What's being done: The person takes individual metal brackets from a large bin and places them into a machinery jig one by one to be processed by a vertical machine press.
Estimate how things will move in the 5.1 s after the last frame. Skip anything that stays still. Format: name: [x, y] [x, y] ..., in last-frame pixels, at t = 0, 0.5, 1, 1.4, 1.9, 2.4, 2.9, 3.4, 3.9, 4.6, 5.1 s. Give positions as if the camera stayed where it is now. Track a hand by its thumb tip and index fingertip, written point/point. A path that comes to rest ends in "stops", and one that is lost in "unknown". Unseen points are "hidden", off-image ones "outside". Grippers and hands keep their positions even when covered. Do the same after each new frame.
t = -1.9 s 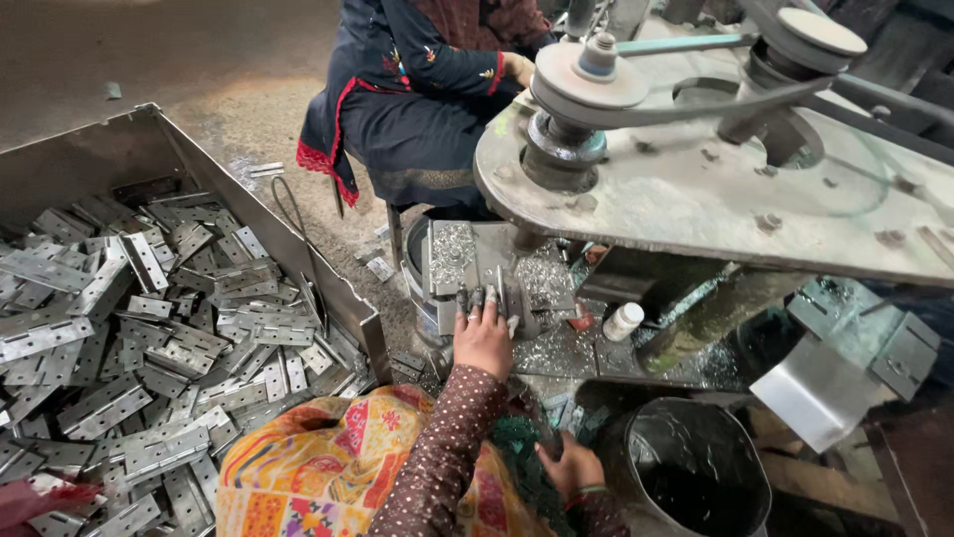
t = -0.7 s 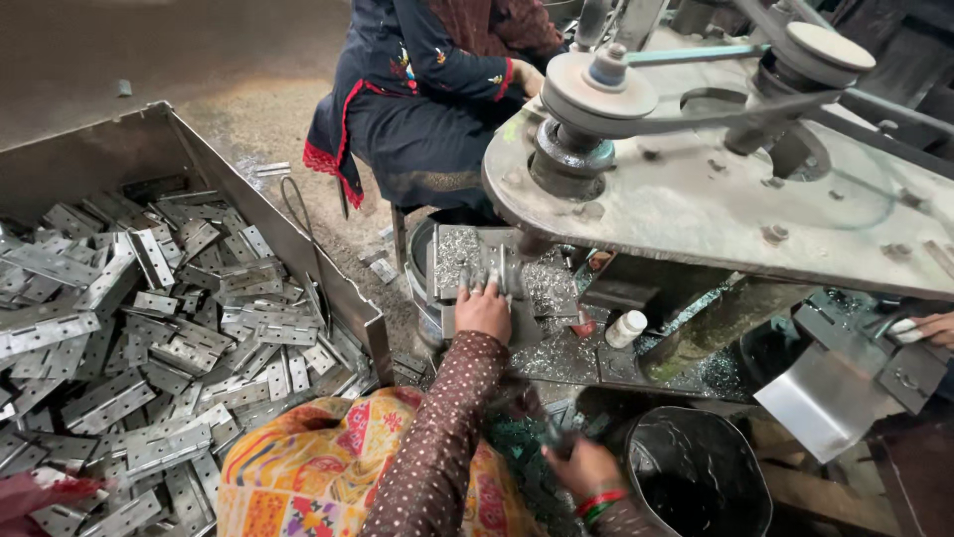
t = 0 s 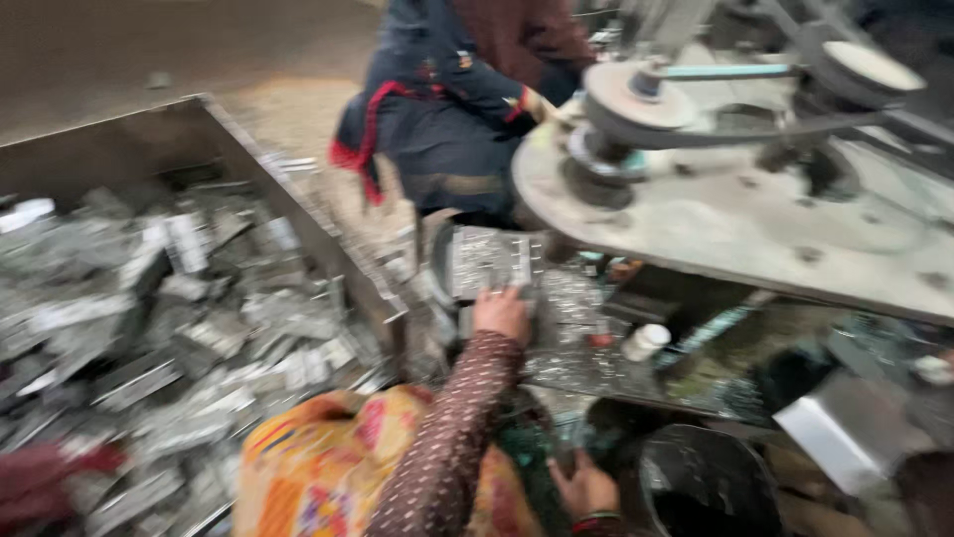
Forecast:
steel hinge bracket: hidden hidden [213, 399] [422, 277] [516, 320] [525, 318] [529, 348] [514, 317] [522, 328] [530, 307] [532, 297]
metal press lever handle: [563, 447] [585, 434] [608, 421] [574, 432] stops
left hand: [522, 318]/[519, 315] [332, 364]/[335, 332] [208, 404]/[216, 396] [401, 314]/[394, 300] [497, 341]/[486, 317] [516, 360]/[516, 332] [525, 380]/[535, 356] [524, 370]/[525, 336] [524, 377]/[518, 356] [531, 335]/[525, 325] [538, 331]/[530, 320]

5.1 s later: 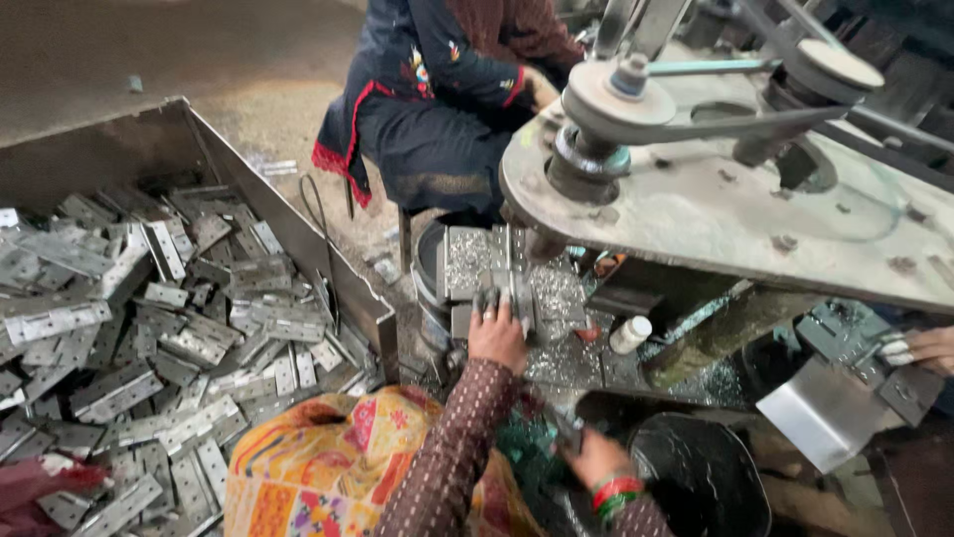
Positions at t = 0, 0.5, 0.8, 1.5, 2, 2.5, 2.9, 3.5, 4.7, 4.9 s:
steel hinge bracket: [513, 295] [514, 289] [516, 277] [513, 266] [513, 264] [514, 280] [526, 310] [534, 342] [515, 303] [514, 301]
metal press lever handle: [563, 428] [553, 443] [560, 437] [558, 438] [554, 434] [562, 432] [560, 422] [561, 420] [563, 428] [548, 445]
left hand: [521, 329]/[512, 319] [516, 326]/[512, 322] [517, 309]/[514, 302] [515, 301]/[512, 298] [512, 301]/[509, 292] [514, 325]/[512, 314] [504, 358]/[506, 332] [542, 349]/[524, 339] [515, 332]/[509, 320] [516, 331]/[509, 320]

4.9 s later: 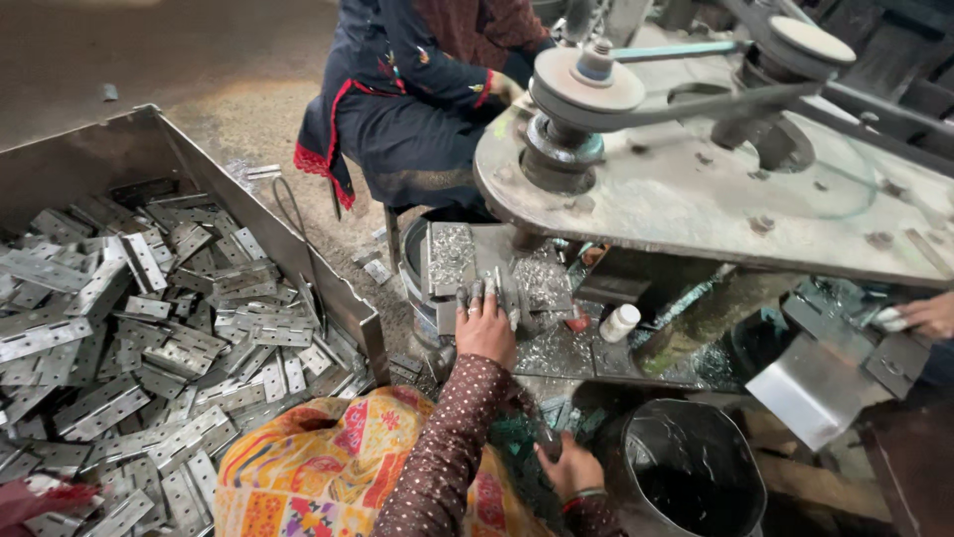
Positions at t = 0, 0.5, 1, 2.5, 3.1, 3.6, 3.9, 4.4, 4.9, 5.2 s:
steel hinge bracket: [499, 292] [503, 287] [498, 276] [493, 247] stops
steel hinge bracket: hidden hidden hidden hidden [246, 382] [505, 314] [507, 317] [503, 298] [501, 284] [500, 278]
metal press lever handle: [544, 434] [550, 440] [558, 425] [588, 399] [564, 412] [561, 423] [558, 417] [551, 440] [560, 428] [550, 433]
left hand: [504, 322]/[497, 312] [505, 318]/[501, 307] [499, 308]/[496, 306] [203, 402]/[196, 389] [227, 407]/[237, 376] [505, 358]/[502, 342] [515, 366]/[504, 357] [509, 346]/[501, 328] [505, 319]/[500, 313] [512, 332]/[497, 318]
right hand: [537, 445]/[560, 438] [541, 450]/[562, 447] [550, 444]/[575, 441] [576, 424]/[593, 424] [553, 430]/[574, 420] [554, 441]/[582, 438] [548, 437]/[576, 434] [542, 461]/[562, 463] [550, 447]/[571, 445] [544, 441]/[570, 438]

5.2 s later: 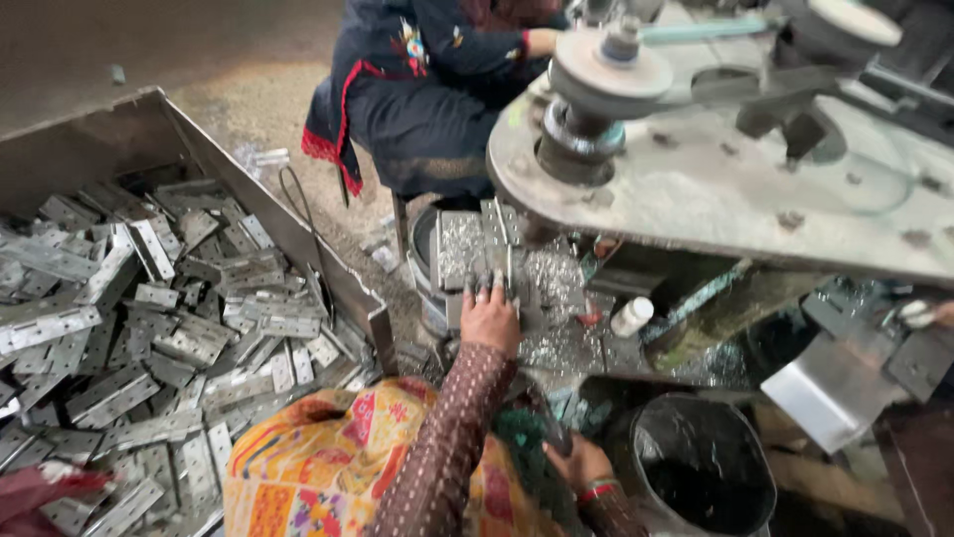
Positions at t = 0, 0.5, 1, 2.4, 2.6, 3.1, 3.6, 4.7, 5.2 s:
steel hinge bracket: [508, 272] [509, 260] [505, 256] [510, 298] [510, 296] [513, 302] [512, 286] [511, 273] [510, 276]
left hand: [518, 326]/[504, 311] [508, 301]/[506, 300] [506, 302]/[502, 297] [527, 333]/[525, 323] [529, 317]/[530, 297] [525, 332]/[511, 323] [518, 323]/[510, 312] [514, 311]/[509, 306] [517, 305]/[513, 300]
right hand: [547, 437]/[573, 434] [547, 450]/[572, 440] [551, 454]/[575, 455] [550, 433]/[578, 429] [553, 432]/[575, 436] [551, 435]/[576, 433] [554, 434]/[578, 432] [550, 441]/[575, 448] [547, 437]/[570, 440]

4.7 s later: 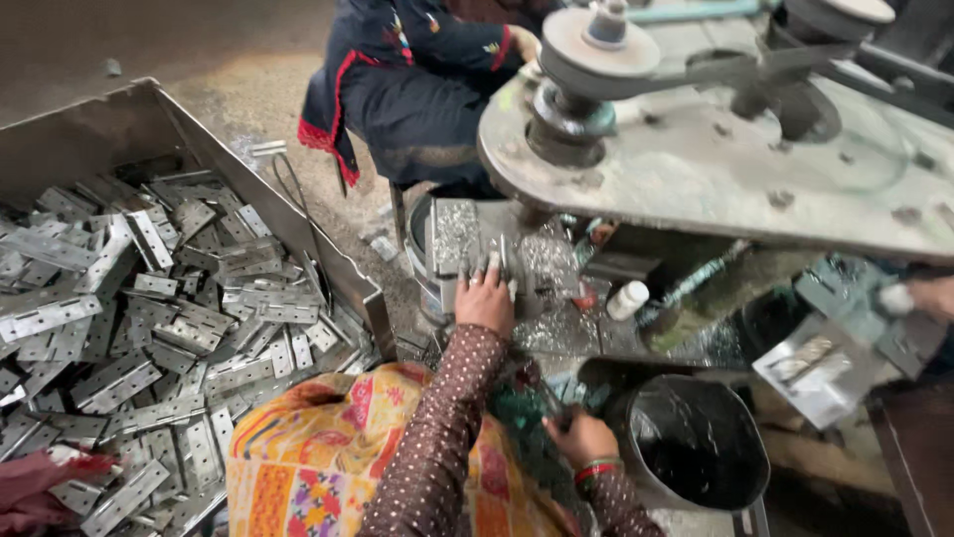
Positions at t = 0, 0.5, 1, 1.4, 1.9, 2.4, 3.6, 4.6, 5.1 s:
steel hinge bracket: [502, 263] [501, 265] [505, 264] [502, 260] [502, 254] [499, 236] stops
steel hinge bracket: hidden hidden hidden hidden hidden hidden hidden [253, 358] [481, 297]
metal press lever handle: [555, 407] [550, 415] [558, 393] [549, 415] [551, 420] [550, 417] [597, 383] [584, 387] [569, 399]
left hand: [505, 300]/[501, 295] [509, 294]/[504, 289] [507, 306]/[504, 302] [502, 310]/[500, 303] [499, 301]/[496, 298] [502, 282]/[499, 279] [249, 379]/[255, 360] [242, 363]/[231, 347] [466, 308]/[466, 281]
right hand: [545, 428]/[570, 434] [542, 423]/[565, 426] [549, 413]/[576, 413] [544, 424]/[560, 423] [542, 436]/[565, 425] [541, 428]/[561, 419] [581, 403]/[599, 398] [577, 406]/[598, 400] [553, 417]/[581, 415]

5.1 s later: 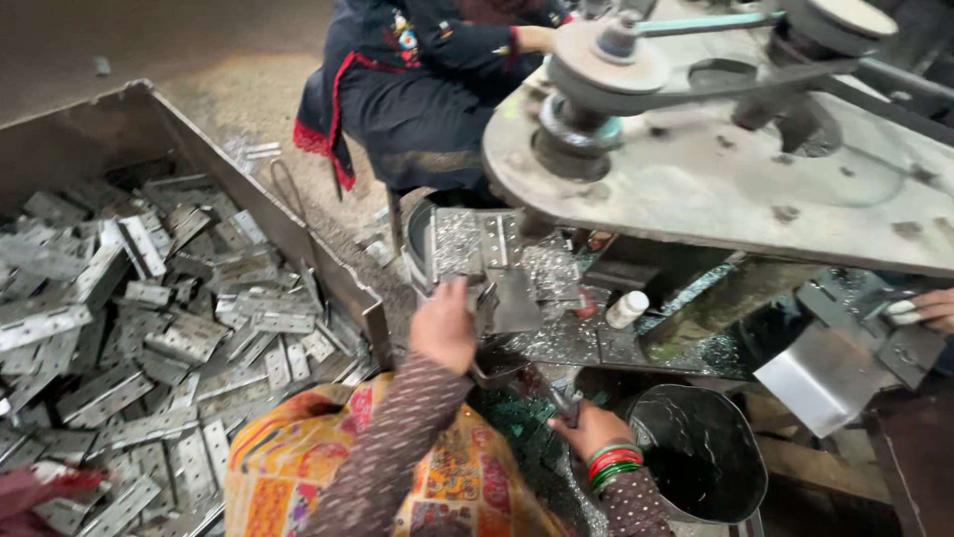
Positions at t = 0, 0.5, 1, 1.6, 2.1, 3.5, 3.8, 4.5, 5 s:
steel hinge bracket: [477, 303] [505, 294] [503, 278] [510, 260] [503, 253] [529, 316] [502, 297] [503, 284] [506, 281]
metal press lever handle: [565, 404] [559, 406] [549, 424] [556, 418] [552, 425] [558, 406] [564, 408] [558, 409] [563, 416]
left hand: [461, 313]/[461, 286] [519, 326]/[506, 303] [511, 310]/[501, 292] [511, 302]/[506, 296] [502, 288]/[499, 283] [519, 336]/[522, 322] [523, 313]/[522, 292] [511, 322]/[500, 299] [512, 316]/[507, 299]

